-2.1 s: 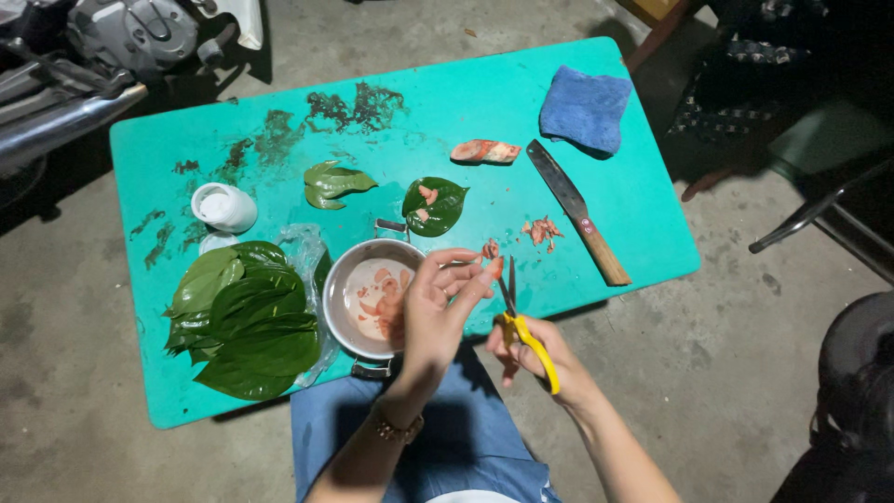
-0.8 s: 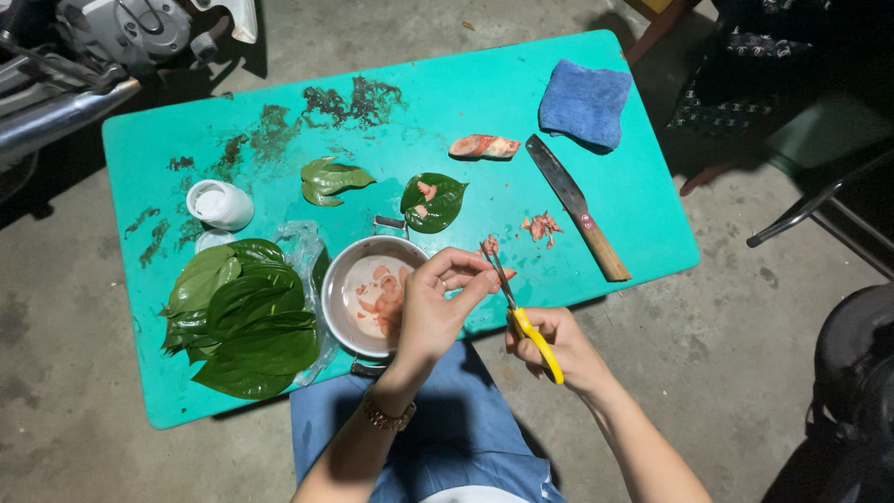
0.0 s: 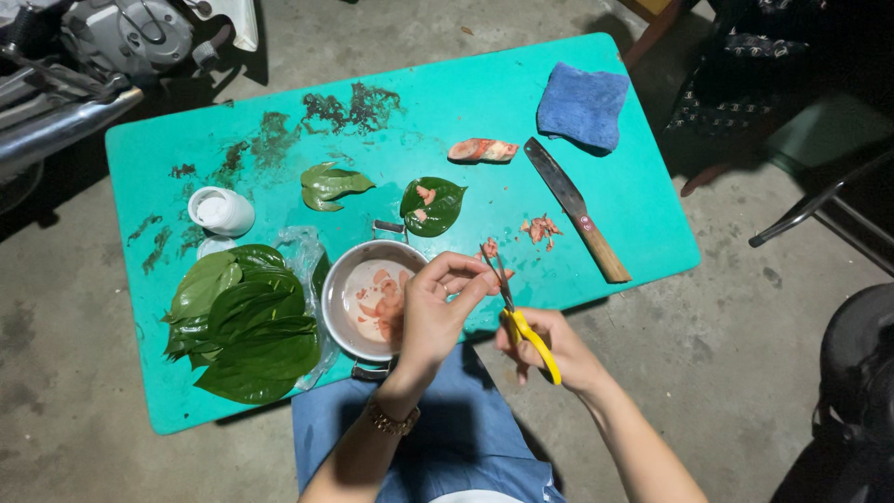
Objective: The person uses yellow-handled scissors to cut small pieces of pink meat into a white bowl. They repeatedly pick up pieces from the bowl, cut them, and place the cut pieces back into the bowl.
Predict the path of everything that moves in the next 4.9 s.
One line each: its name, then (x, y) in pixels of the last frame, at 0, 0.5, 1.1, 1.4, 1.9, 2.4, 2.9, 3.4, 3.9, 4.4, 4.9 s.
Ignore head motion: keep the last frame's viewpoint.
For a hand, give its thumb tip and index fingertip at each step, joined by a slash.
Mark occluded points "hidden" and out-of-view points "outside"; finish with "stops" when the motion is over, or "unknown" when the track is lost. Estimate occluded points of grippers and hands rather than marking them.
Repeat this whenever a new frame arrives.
left hand: (489, 279)/(487, 272) (480, 280)/(481, 261) (481, 282)/(481, 266) (480, 282)/(480, 266) (480, 280)/(470, 261) (490, 282)/(491, 268) (488, 280)/(481, 266) (480, 278)/(486, 257) (483, 285)/(484, 269) stops
right hand: (525, 352)/(501, 340) (519, 338)/(481, 342) (511, 337)/(490, 344) (514, 339)/(499, 348) (521, 347)/(491, 345) (523, 347)/(505, 344) (520, 348)/(513, 347) (532, 346)/(496, 339) (517, 336)/(488, 337) (515, 334)/(492, 340) (526, 345)/(492, 338)

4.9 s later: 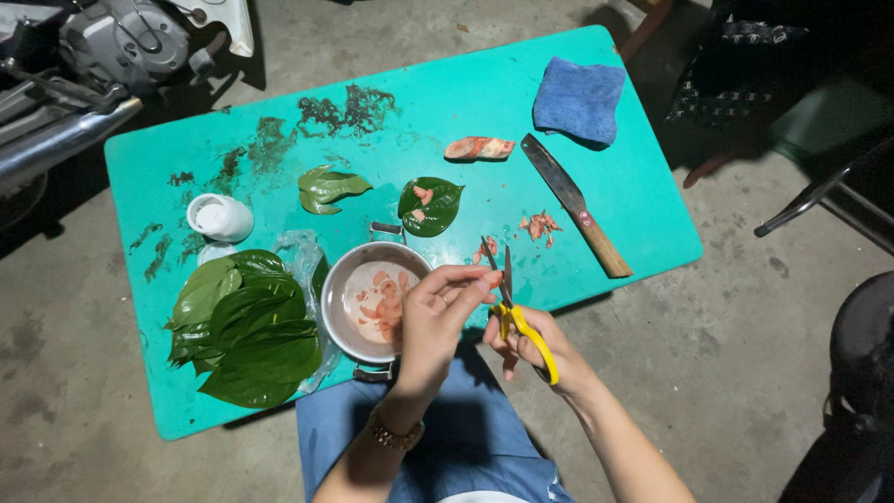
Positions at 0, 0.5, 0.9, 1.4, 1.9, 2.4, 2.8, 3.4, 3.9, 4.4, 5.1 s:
yellow-handled scissors: (513, 312) (520, 320) (520, 317) (520, 317) (522, 319) (520, 317) (525, 313) (566, 302) (555, 321) (529, 325) (522, 331)
small pink slice: (496, 278) (492, 281) (490, 279) (491, 278) (492, 281) (489, 278) (489, 274) (493, 247) hidden hidden hidden
left hand: (482, 284)/(485, 271) (474, 277)/(477, 271) (479, 278)/(482, 266) (482, 279)/(472, 253) (479, 274)/(453, 251) (477, 272)/(456, 251) (478, 271)/(491, 252) (485, 253)/(485, 252) (463, 242)/(464, 231) (394, 283)/(397, 270) (403, 294)/(409, 281)
right hand: (525, 343)/(492, 336) (525, 358)/(509, 348) (523, 354)/(512, 344) (526, 351)/(516, 348) (539, 351)/(517, 351) (528, 349)/(519, 348) (537, 343)/(500, 345) (556, 314)/(533, 322) (553, 337)/(527, 343) (525, 347)/(506, 351) (517, 356)/(501, 357)

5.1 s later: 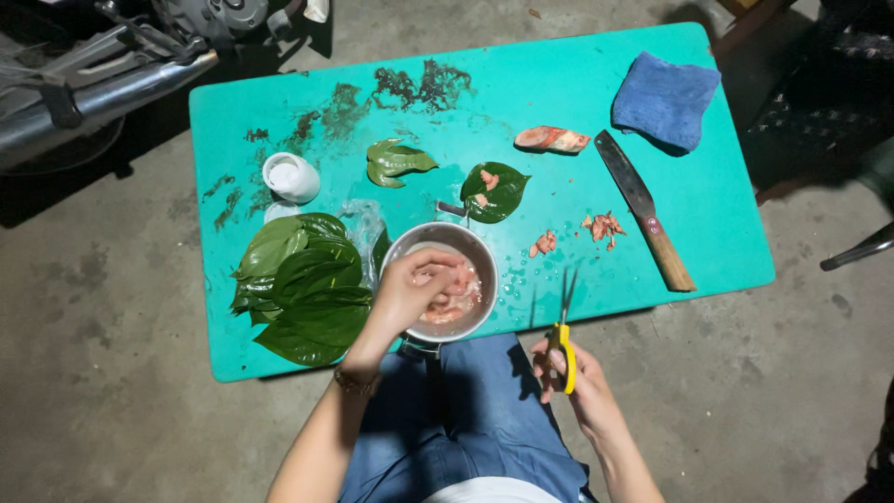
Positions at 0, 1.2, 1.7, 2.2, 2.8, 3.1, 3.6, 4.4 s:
yellow-handled scissors: (562, 330) (513, 313) (515, 321) (515, 315) (528, 308) (542, 305) (587, 291) (620, 269)
small pink slice: (464, 275) (480, 271) (484, 261) (496, 264) (512, 265) (526, 267) (579, 252) (603, 224)
left hand: (449, 275)/(457, 263) (469, 283)/(474, 260) (470, 267)/(471, 258) (486, 274)/(486, 271) (501, 273)/(501, 264) (515, 273)/(519, 260) (567, 259)/(573, 247) (600, 228)/(600, 224)
right hand: (554, 354)/(535, 353) (510, 338)/(498, 338) (510, 349)/(499, 346) (507, 344)/(497, 338) (523, 339)/(507, 328) (540, 332)/(520, 324) (593, 312)/(561, 324) (616, 280)/(607, 303)

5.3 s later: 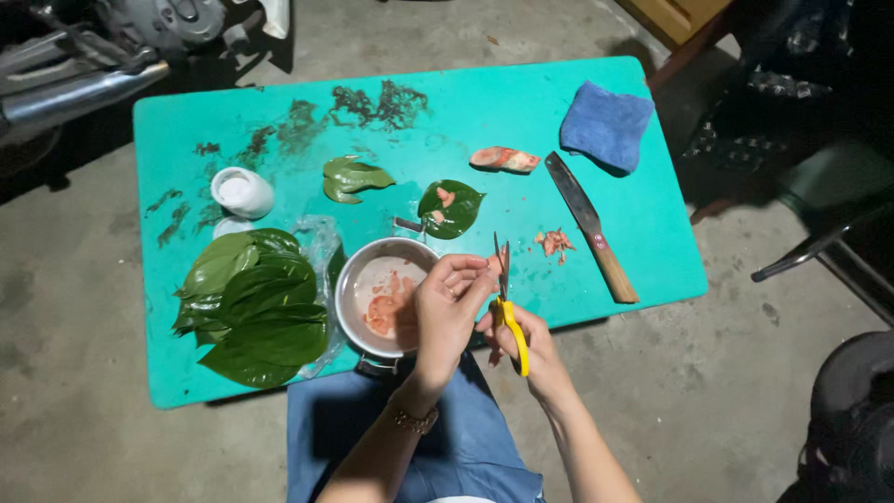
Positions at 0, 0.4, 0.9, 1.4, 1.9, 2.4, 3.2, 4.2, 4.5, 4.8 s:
yellow-handled scissors: (506, 307) (500, 314) (502, 314) (519, 326) (515, 322) (517, 324) (506, 315) (506, 315) (506, 325) (514, 329)
small pink slice: (496, 265) (484, 272) (493, 274) (500, 279) (503, 282) (502, 282) (496, 273) (492, 274) (496, 282) (500, 279)
right hand: (497, 331)/(483, 326) (500, 339)/(489, 342) (501, 344)/(485, 343) (524, 361)/(503, 354) (520, 354)/(502, 353) (516, 356)/(512, 357) (518, 345)/(480, 337) (514, 344)/(497, 355) (511, 357)/(482, 350) (519, 363)/(495, 356)

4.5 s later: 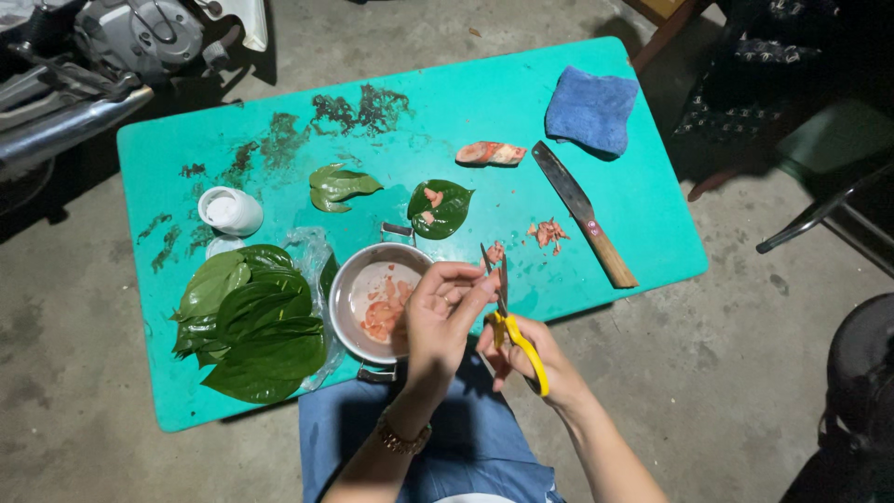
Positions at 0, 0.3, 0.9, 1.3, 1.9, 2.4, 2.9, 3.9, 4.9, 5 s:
small pink slice: (493, 278) (497, 274) (496, 277) (494, 275) (495, 272) (496, 276) (496, 276) (496, 276) (511, 278) (512, 278)
right hand: (510, 352)/(483, 346) (519, 358)/(496, 352) (514, 355)/(496, 351) (514, 349)/(507, 352) (527, 351)/(488, 349) (515, 345)/(485, 340) (510, 344)/(485, 341) (518, 340)/(501, 351) (527, 357)/(506, 351) (528, 359)/(507, 352)

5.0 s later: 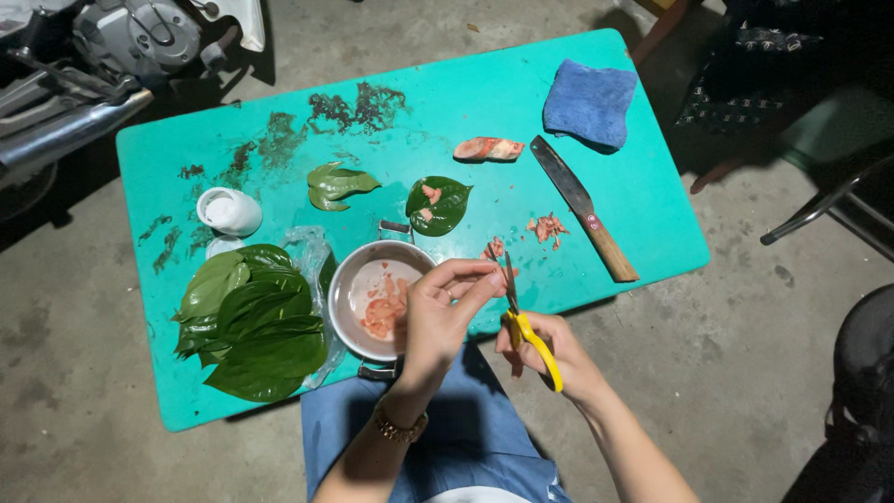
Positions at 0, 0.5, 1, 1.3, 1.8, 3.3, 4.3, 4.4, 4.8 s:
right hand: (525, 355)/(505, 349) (518, 353)/(506, 350) (522, 341)/(489, 337) (513, 341)/(489, 339) (510, 342)/(489, 338) (531, 358)/(509, 351) (527, 358)/(507, 350) (527, 356)/(506, 349) (522, 355)/(513, 345)

